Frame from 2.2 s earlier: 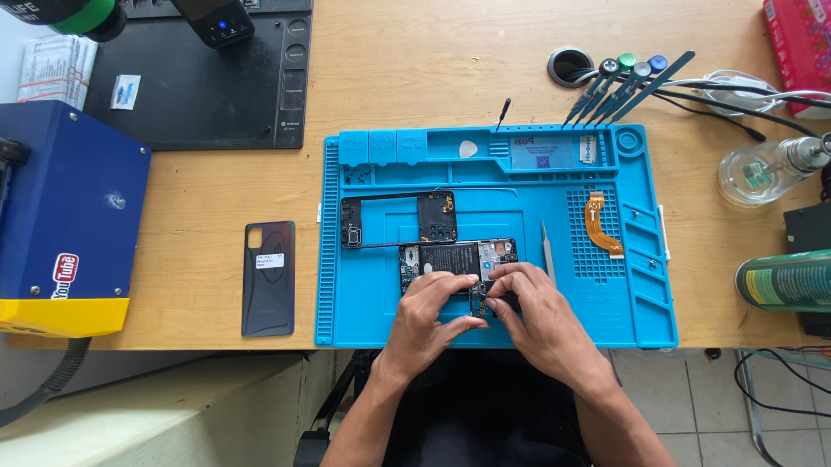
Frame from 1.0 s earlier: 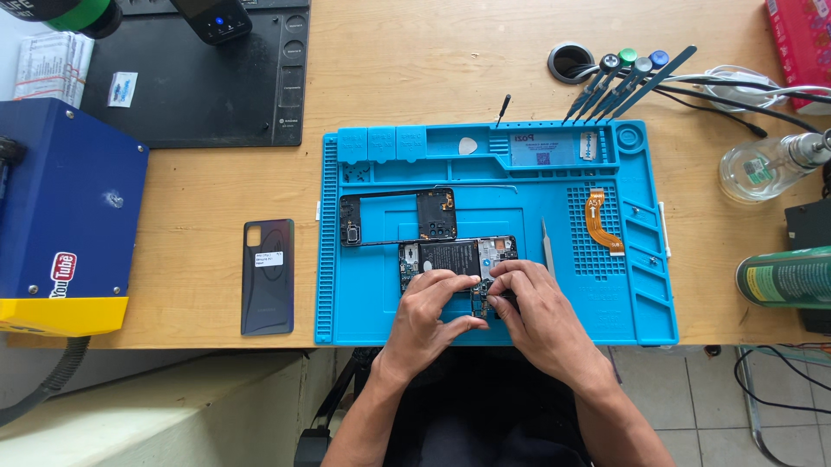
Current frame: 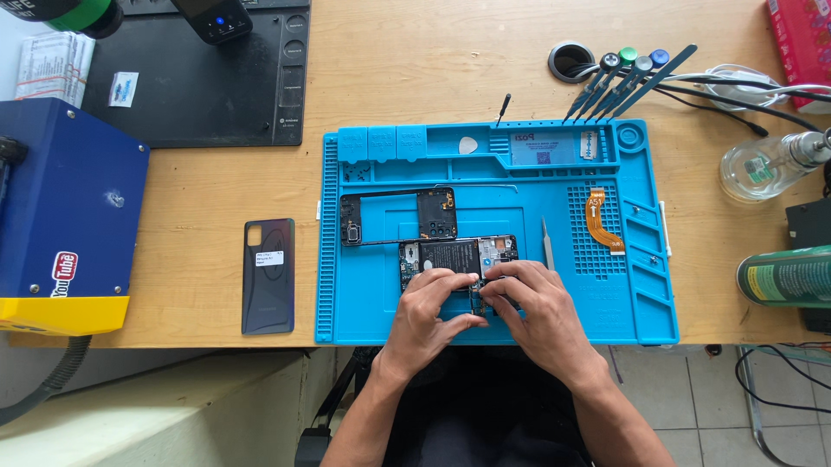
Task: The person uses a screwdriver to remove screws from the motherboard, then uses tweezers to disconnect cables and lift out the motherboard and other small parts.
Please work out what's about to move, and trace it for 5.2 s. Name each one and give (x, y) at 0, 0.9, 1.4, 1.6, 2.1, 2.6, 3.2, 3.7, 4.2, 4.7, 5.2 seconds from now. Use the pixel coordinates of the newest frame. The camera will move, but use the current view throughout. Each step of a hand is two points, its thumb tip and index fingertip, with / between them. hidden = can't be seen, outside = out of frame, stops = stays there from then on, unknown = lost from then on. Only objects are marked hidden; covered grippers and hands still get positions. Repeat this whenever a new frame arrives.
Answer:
right hand: (493, 302)/(486, 301) (509, 282)/(499, 281) (542, 211)/(535, 210) (542, 200)/(536, 199) (548, 196)/(542, 197) (541, 198)/(542, 181) (542, 196)/(550, 167) (538, 194)/(550, 170) (539, 196)/(554, 174) (487, 307)/(486, 291) (481, 309)/(478, 293)

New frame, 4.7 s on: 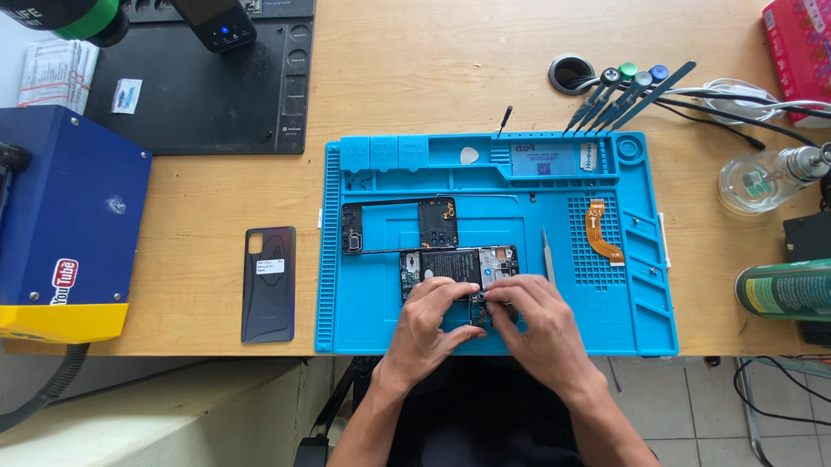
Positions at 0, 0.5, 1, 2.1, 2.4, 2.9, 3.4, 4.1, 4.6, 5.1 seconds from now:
phone motherboard: (486, 309) (482, 311) (484, 309) (481, 310) (488, 309) (486, 310) (485, 308) (473, 304) (465, 303) (462, 304)
left hand: (487, 339)/(477, 292) (486, 340)/(477, 293) (486, 341)/(476, 291) (486, 338)/(477, 291) (486, 339)/(476, 290) (486, 339)/(476, 288) (481, 339)/(473, 288) (460, 309)/(459, 283) (453, 306)/(454, 279) (452, 304)/(452, 278)
right hand: (489, 316)/(488, 300) (483, 318)/(480, 303) (476, 311)/(478, 300) (480, 307)/(482, 300) (478, 320)/(479, 298) (481, 315)/(480, 304) (482, 317)/(479, 297) (484, 303)/(486, 296) (481, 299)/(480, 296) (474, 301)/(477, 295)

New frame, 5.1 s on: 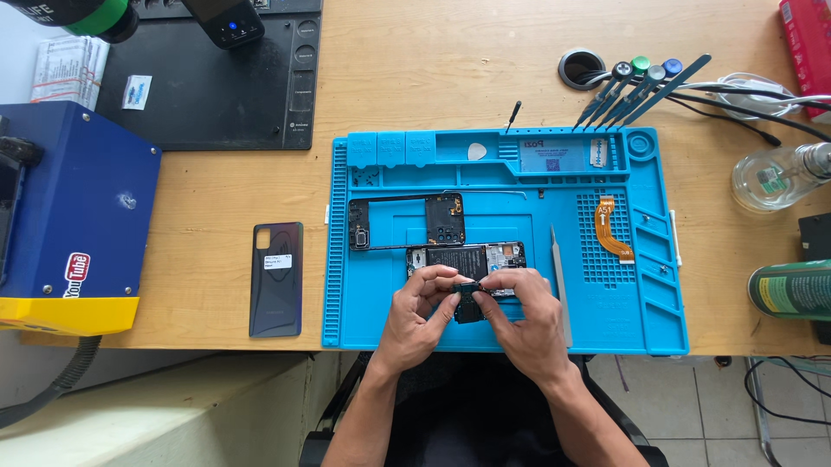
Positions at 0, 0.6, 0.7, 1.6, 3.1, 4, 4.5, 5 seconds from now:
silver metal tweezers: (561, 284) (561, 284) (561, 284) (561, 284) (561, 279) (581, 314) (575, 308) (567, 301)
right hand: (481, 299)/(484, 293) (487, 298)/(485, 295) (487, 299)/(485, 296) (485, 294)/(487, 283) (550, 274)/(560, 268) (548, 297)/(529, 265) (518, 298)/(506, 285) (512, 299)/(507, 290)

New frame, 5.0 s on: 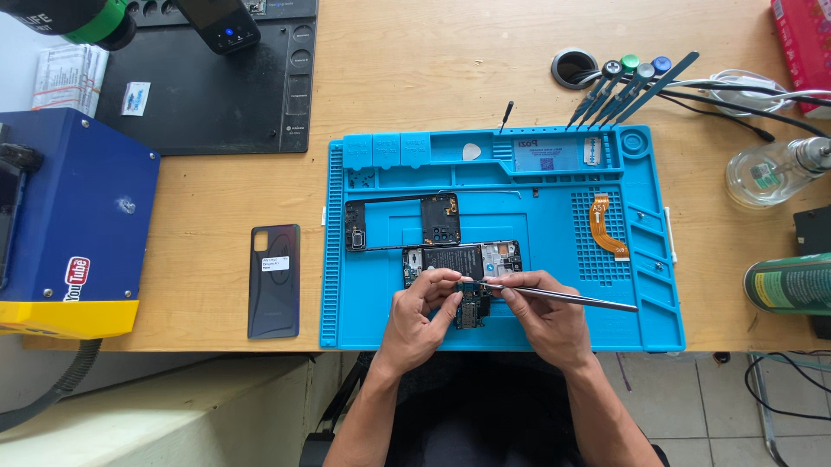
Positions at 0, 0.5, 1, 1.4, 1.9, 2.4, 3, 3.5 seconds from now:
silver metal tweezers: (561, 297) (539, 331) (554, 305) (556, 282) (556, 279) (560, 300) (555, 300) (549, 304)
left hand: (457, 301)/(462, 281) (459, 301)/(462, 281) (457, 302)/(460, 283) (458, 300)/(460, 283) (457, 301)/(459, 284) (457, 300)/(461, 283) (473, 312)/(465, 278) (468, 306)/(465, 282)
right hand: (507, 297)/(502, 288) (492, 308)/(492, 303) (495, 296)/(495, 293) (502, 292)/(498, 286) (501, 292)/(497, 287) (502, 294)/(501, 289) (499, 297)/(497, 292) (491, 297)/(490, 294)

